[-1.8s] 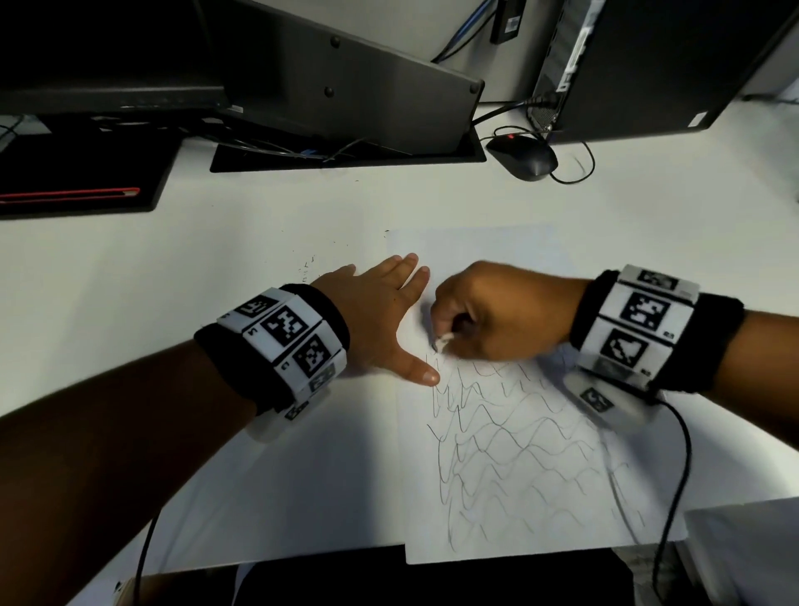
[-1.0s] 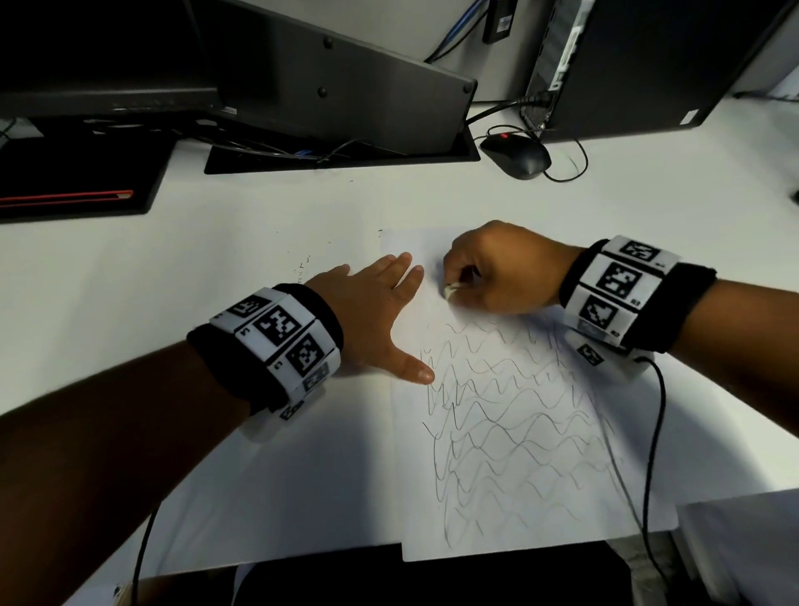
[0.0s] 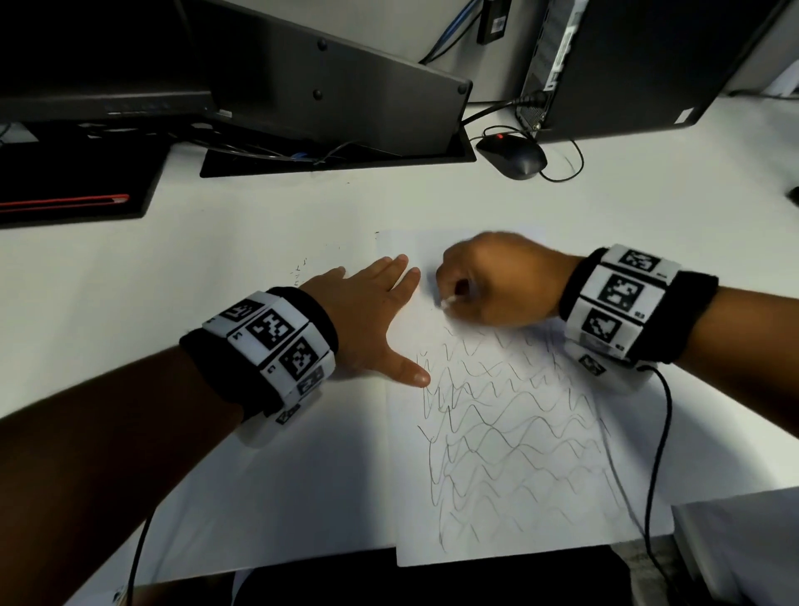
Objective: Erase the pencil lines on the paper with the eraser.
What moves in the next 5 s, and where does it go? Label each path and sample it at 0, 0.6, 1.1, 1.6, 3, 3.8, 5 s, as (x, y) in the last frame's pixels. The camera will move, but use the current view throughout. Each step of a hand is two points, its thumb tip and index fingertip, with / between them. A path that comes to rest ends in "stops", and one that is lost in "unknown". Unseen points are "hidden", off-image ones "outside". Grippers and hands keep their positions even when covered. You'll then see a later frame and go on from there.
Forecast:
small white eraser: (447, 302) (450, 297) (449, 341) (453, 296) (470, 289) (460, 295) (442, 349)
white paper sheet with wavy pencil lines: (492, 376) (492, 376) (492, 376) (492, 376) (492, 376) (474, 388) (449, 391)
left hand: (428, 377)/(415, 268) (427, 377)/(415, 267) (424, 379)/(414, 268) (459, 380)/(447, 269) (454, 383)/(438, 266) (428, 394)/(414, 271) (447, 388)/(436, 276)
right hand: (451, 309)/(441, 311) (454, 308)/(445, 310) (451, 337)/(445, 341) (457, 302)/(447, 299) (473, 299)/(466, 299) (461, 300)/(459, 301) (445, 350)/(437, 352)

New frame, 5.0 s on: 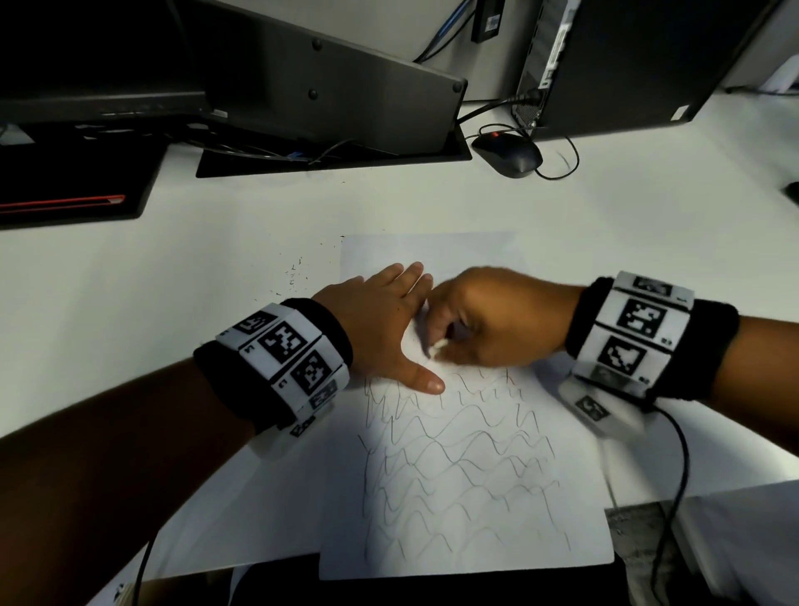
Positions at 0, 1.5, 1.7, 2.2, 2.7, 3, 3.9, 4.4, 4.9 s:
small white eraser: (437, 347) (452, 352) (460, 302) (445, 352) (465, 310) (468, 314) (475, 302) (468, 354) (474, 311)
white paper sheet with wavy pencil lines: (447, 385) (447, 385) (447, 385) (447, 385) (447, 385) (447, 385) (447, 385) (418, 389) (414, 391)
left hand: (442, 386)/(431, 275) (434, 386)/(425, 273) (428, 391)/(415, 276) (458, 387)/(453, 294) (457, 387)/(449, 278) (456, 387)/(446, 278) (450, 392)/(439, 279) (475, 383)/(465, 285) (476, 383)/(461, 279)
right hand: (439, 348)/(432, 350) (452, 349)/(447, 352) (457, 307)/(454, 306) (448, 353)/(443, 355) (467, 322)/(459, 322) (468, 326)/(461, 328) (473, 309)/(469, 310) (469, 358)/(464, 357) (475, 322)/(465, 323)

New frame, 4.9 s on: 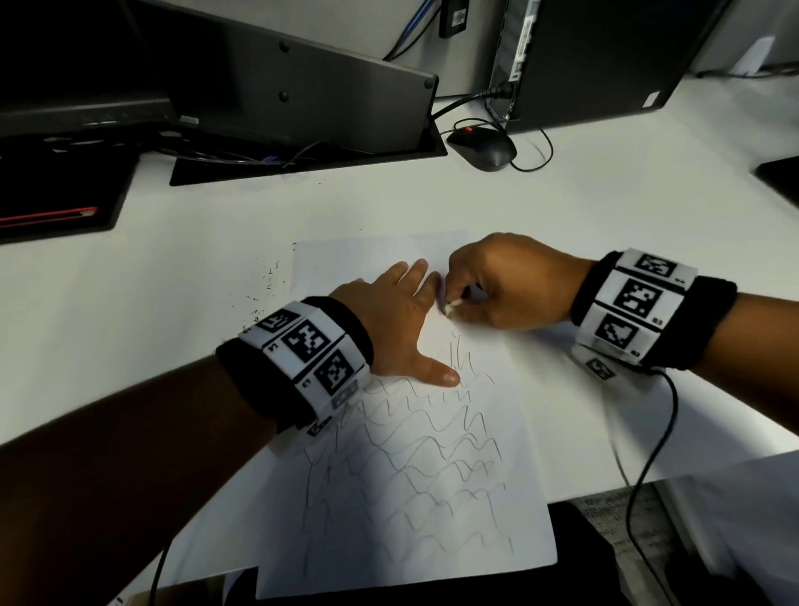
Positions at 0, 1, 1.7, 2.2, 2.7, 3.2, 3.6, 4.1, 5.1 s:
small white eraser: (451, 306) (457, 331) (457, 282) (457, 283) (456, 282) (456, 283) (456, 281) (455, 282) (418, 315)
white paper sheet with wavy pencil lines: (393, 389) (393, 389) (393, 389) (386, 384) (383, 384) (383, 384) (383, 384) (383, 384) (441, 357)
left hand: (456, 378)/(438, 275) (455, 375)/(434, 270) (453, 376)/(427, 272) (485, 456)/(442, 330) (448, 438)/(400, 317) (462, 395)/(412, 291) (476, 405)/(437, 302) (399, 422)/(346, 320) (402, 362)/(349, 273)
right hand: (451, 317)/(442, 318) (458, 335)/(452, 337) (461, 285)/(472, 284) (459, 288)/(470, 286) (459, 288)/(470, 286) (456, 289)/(466, 287) (457, 289)/(469, 287) (459, 290)/(471, 285) (419, 317)/(423, 319)

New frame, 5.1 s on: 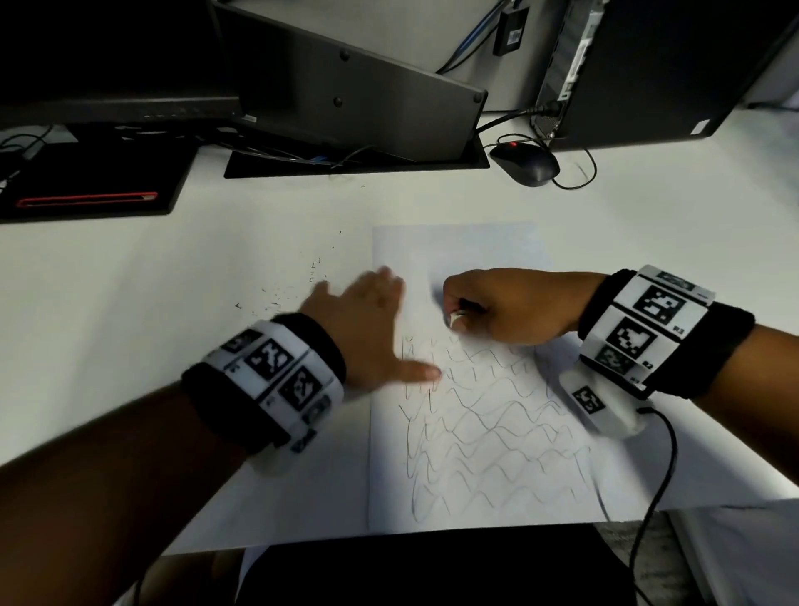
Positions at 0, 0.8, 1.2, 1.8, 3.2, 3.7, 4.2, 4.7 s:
small white eraser: (454, 320) (411, 339) (407, 341) (413, 343) (408, 349) (432, 313) (422, 350) (436, 331)
left hand: (436, 364)/(388, 274) (431, 397)/(413, 284) (428, 399)/(417, 291) (426, 404)/(412, 287) (426, 403)/(412, 285) (441, 403)/(438, 284) (438, 403)/(431, 289) (436, 405)/(424, 281)
right hand: (456, 321)/(459, 324) (411, 347)/(402, 344) (412, 344)/(405, 341) (416, 345)/(406, 345) (410, 349)/(411, 351) (432, 320)/(427, 317) (424, 350)/(425, 354) (439, 335)/(440, 340)

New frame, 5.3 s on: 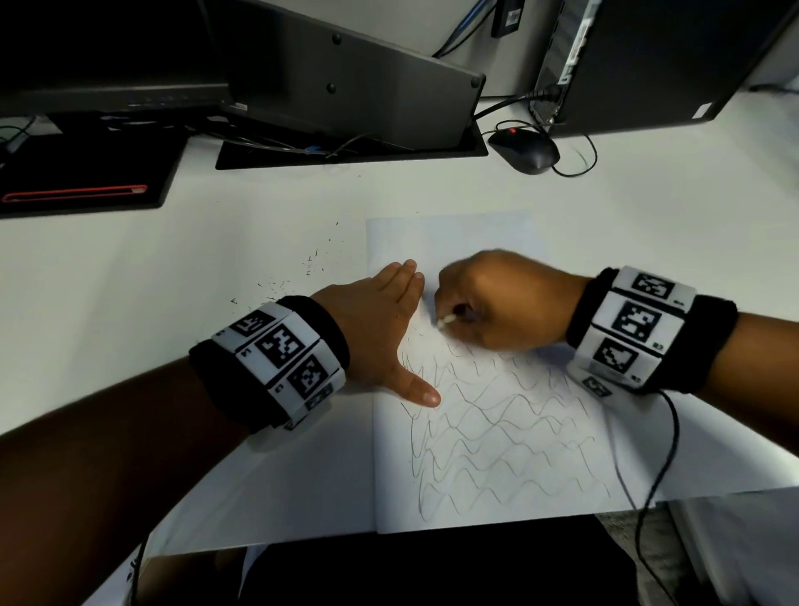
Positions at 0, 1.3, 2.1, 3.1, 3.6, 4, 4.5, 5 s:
small white eraser: (444, 321) (458, 309) (451, 335) (461, 349) (465, 303) (461, 328) (456, 330) (450, 355)
white paper sheet with wavy pencil lines: (477, 355) (477, 355) (477, 355) (477, 355) (463, 368) stops
left hand: (438, 398)/(420, 271) (460, 390)/(447, 272) (464, 391)/(458, 287) (460, 393)/(449, 272) (447, 402)/(432, 275) (467, 398)/(461, 287) (465, 399)/(461, 297) (465, 401)/(459, 307)
right hand: (445, 325)/(440, 328) (461, 316)/(459, 316) (455, 340)/(449, 345) (463, 348)/(458, 351) (468, 309)/(457, 309) (461, 337)/(452, 335) (464, 341)/(452, 342) (458, 358)/(447, 360)

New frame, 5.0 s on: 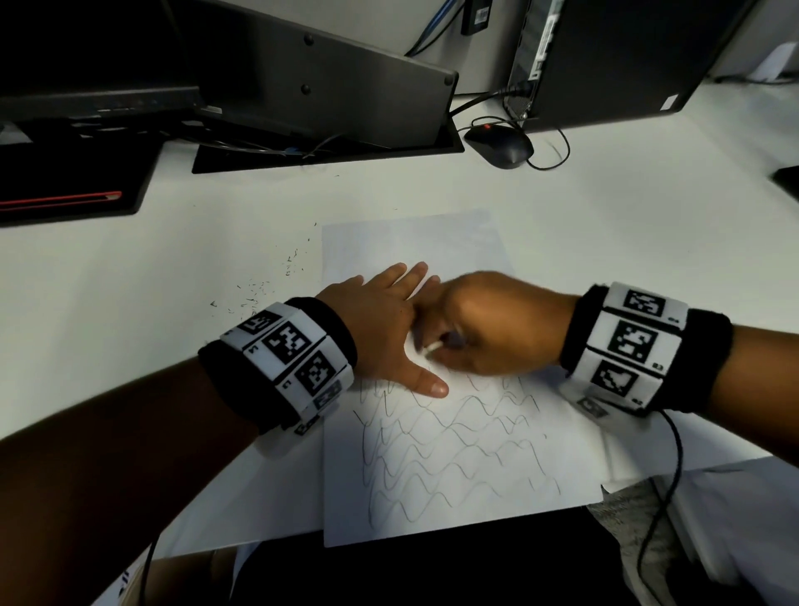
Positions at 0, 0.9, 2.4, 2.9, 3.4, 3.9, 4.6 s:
small white eraser: (431, 347) (443, 339) (449, 336) (462, 320) (458, 325) (461, 306) (463, 308)
white paper sheet with wavy pencil lines: (432, 360) (432, 360) (432, 360) (432, 360) (432, 360) (409, 360) (403, 364)
left hand: (446, 392)/(440, 301) (443, 388)/(436, 275) (459, 386)/(453, 283) (454, 387)/(449, 272) (451, 388)/(445, 272) (474, 385)/(466, 282) (466, 384)/(459, 277)
right hand: (438, 350)/(428, 353) (447, 345)/(434, 343) (453, 345)/(445, 349) (466, 329)/(456, 331) (461, 336)/(451, 339) (463, 321)/(453, 316) (469, 314)/(456, 315)

